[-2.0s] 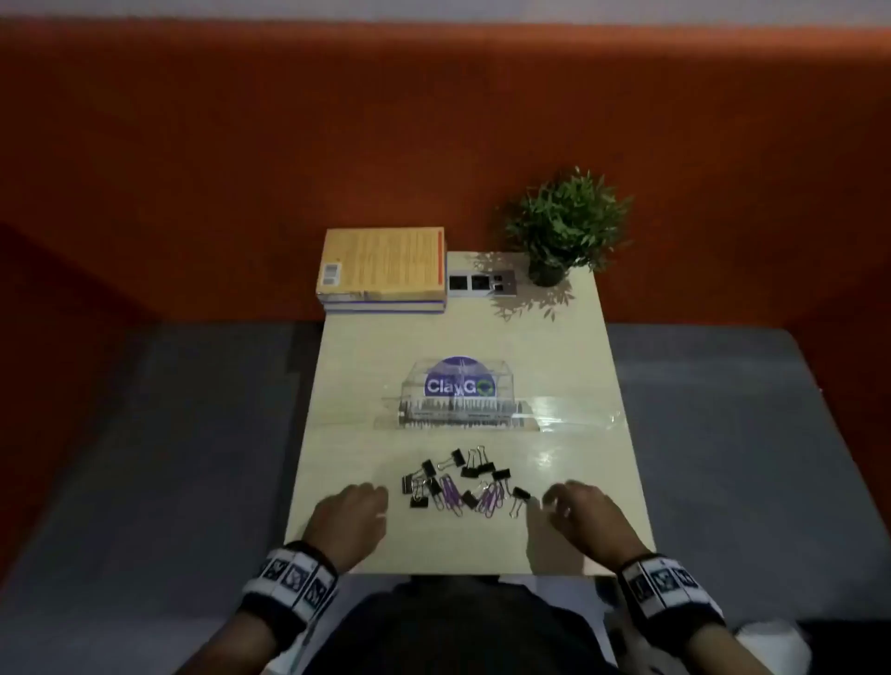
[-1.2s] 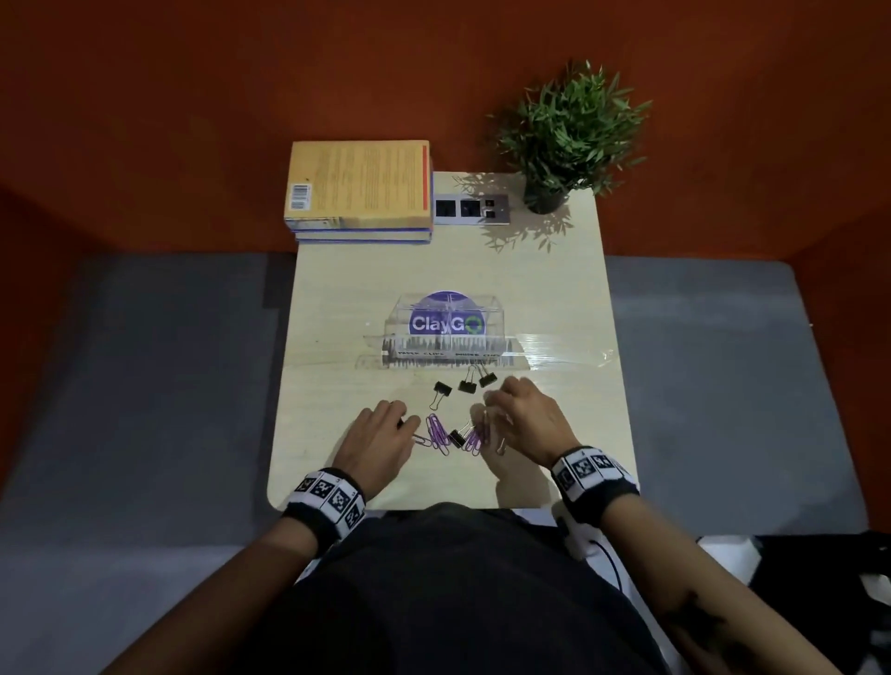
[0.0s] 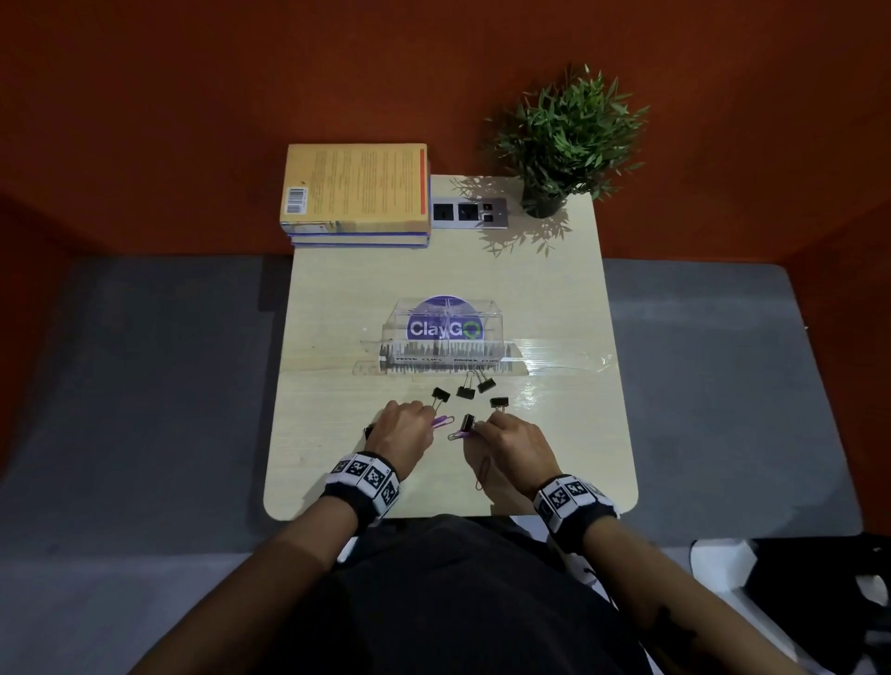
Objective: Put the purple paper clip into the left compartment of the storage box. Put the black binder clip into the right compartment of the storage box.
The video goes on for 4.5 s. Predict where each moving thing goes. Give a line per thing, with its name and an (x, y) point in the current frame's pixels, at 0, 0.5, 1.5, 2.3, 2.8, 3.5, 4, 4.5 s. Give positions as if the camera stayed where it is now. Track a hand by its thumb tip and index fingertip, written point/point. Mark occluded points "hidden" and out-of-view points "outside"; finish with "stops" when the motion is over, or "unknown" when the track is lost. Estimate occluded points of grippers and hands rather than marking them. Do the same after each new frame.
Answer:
bunch of purple paper clips: (437, 420) (420, 322) (419, 340) stops
purple paper clip: (459, 434) (471, 375) (424, 343) stops
purple paper clip: hidden (437, 424) (437, 424) (444, 425) (432, 431) (416, 439) (442, 448) (434, 407)
left hand: (415, 436)/(416, 437) (423, 327)/(419, 330) (427, 453)/(430, 433) (418, 436)/(418, 441) (401, 437)/(409, 438) (406, 439)/(404, 436) (440, 463)/(442, 430) unknown
right hand: (493, 454)/(482, 440) (487, 386)/(479, 382) (484, 468)/(466, 437) (473, 449)/(474, 444) (470, 431)/(476, 434) (495, 357)/(493, 360) (645, 567)/(640, 572) unknown

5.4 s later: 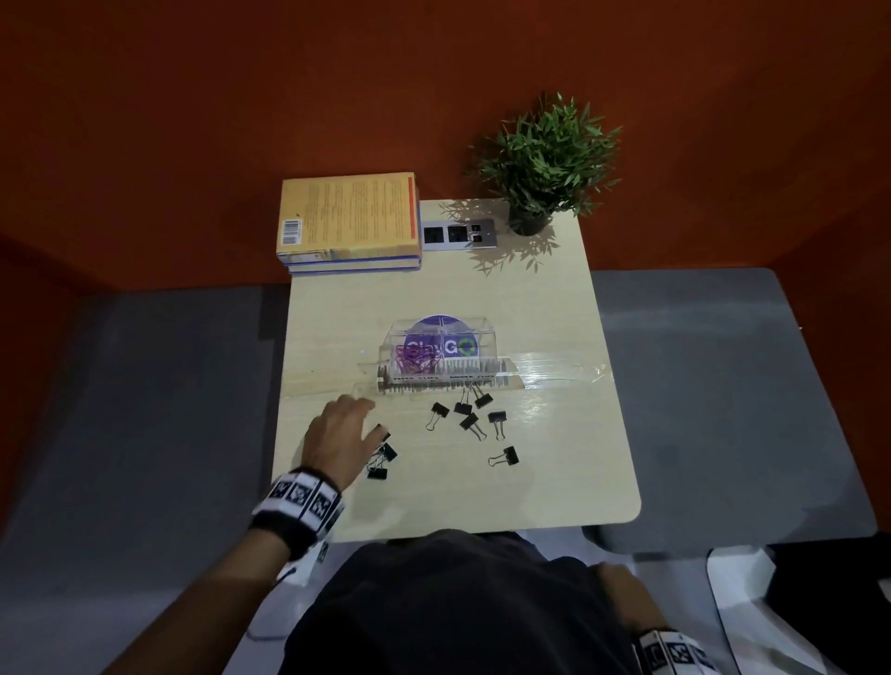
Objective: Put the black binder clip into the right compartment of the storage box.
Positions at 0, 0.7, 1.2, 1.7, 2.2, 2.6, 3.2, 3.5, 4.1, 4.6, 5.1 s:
black binder clip: (440, 411) (440, 411) (426, 407) (420, 409) (461, 348) (468, 357) (460, 361) stops
black binder clip: (483, 399) (486, 399) (460, 416) (463, 405) (506, 417) (484, 348) stops
black binder clip: (497, 418) (497, 418) (497, 418) (497, 418) (497, 418) (497, 418) (490, 423) (487, 425) (482, 415) stops
black binder clip: (377, 473) (424, 446) (433, 446) (440, 446) (447, 446) (447, 446) (447, 446) (452, 439) (444, 424) stops

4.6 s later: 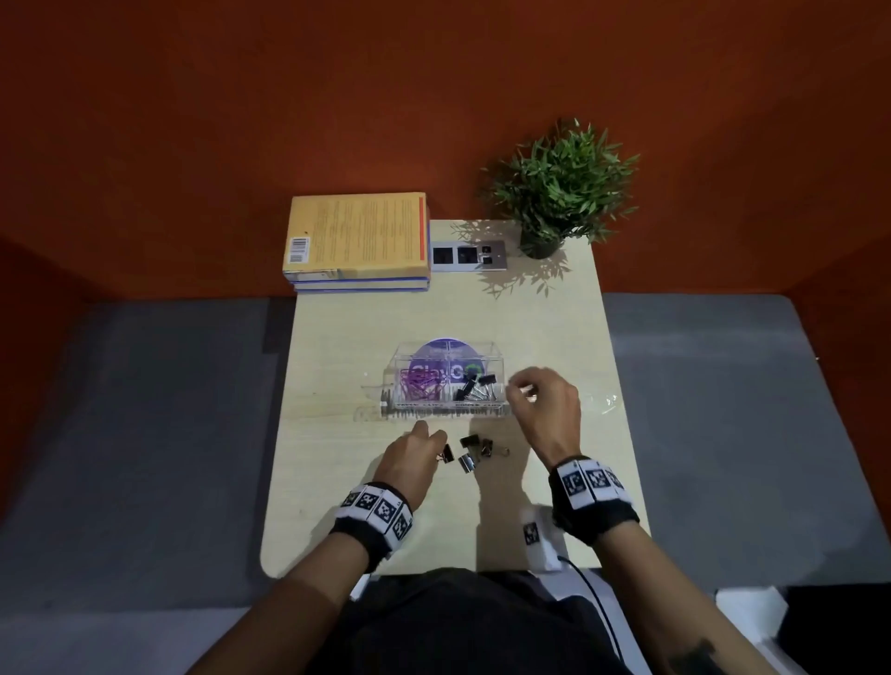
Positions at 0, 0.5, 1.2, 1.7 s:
black binder clip: (471, 441) (472, 441) (493, 444) (508, 404)
black binder clip: (486, 447) (483, 450) (494, 448) (519, 407)
left hand: (420, 457)/(433, 452) (476, 390)/(482, 378) (449, 467)/(454, 458) (450, 459)/(455, 452)
right hand: (513, 387)/(509, 387) (465, 488)/(479, 437) (487, 452)/(486, 445) (506, 417)/(505, 406)

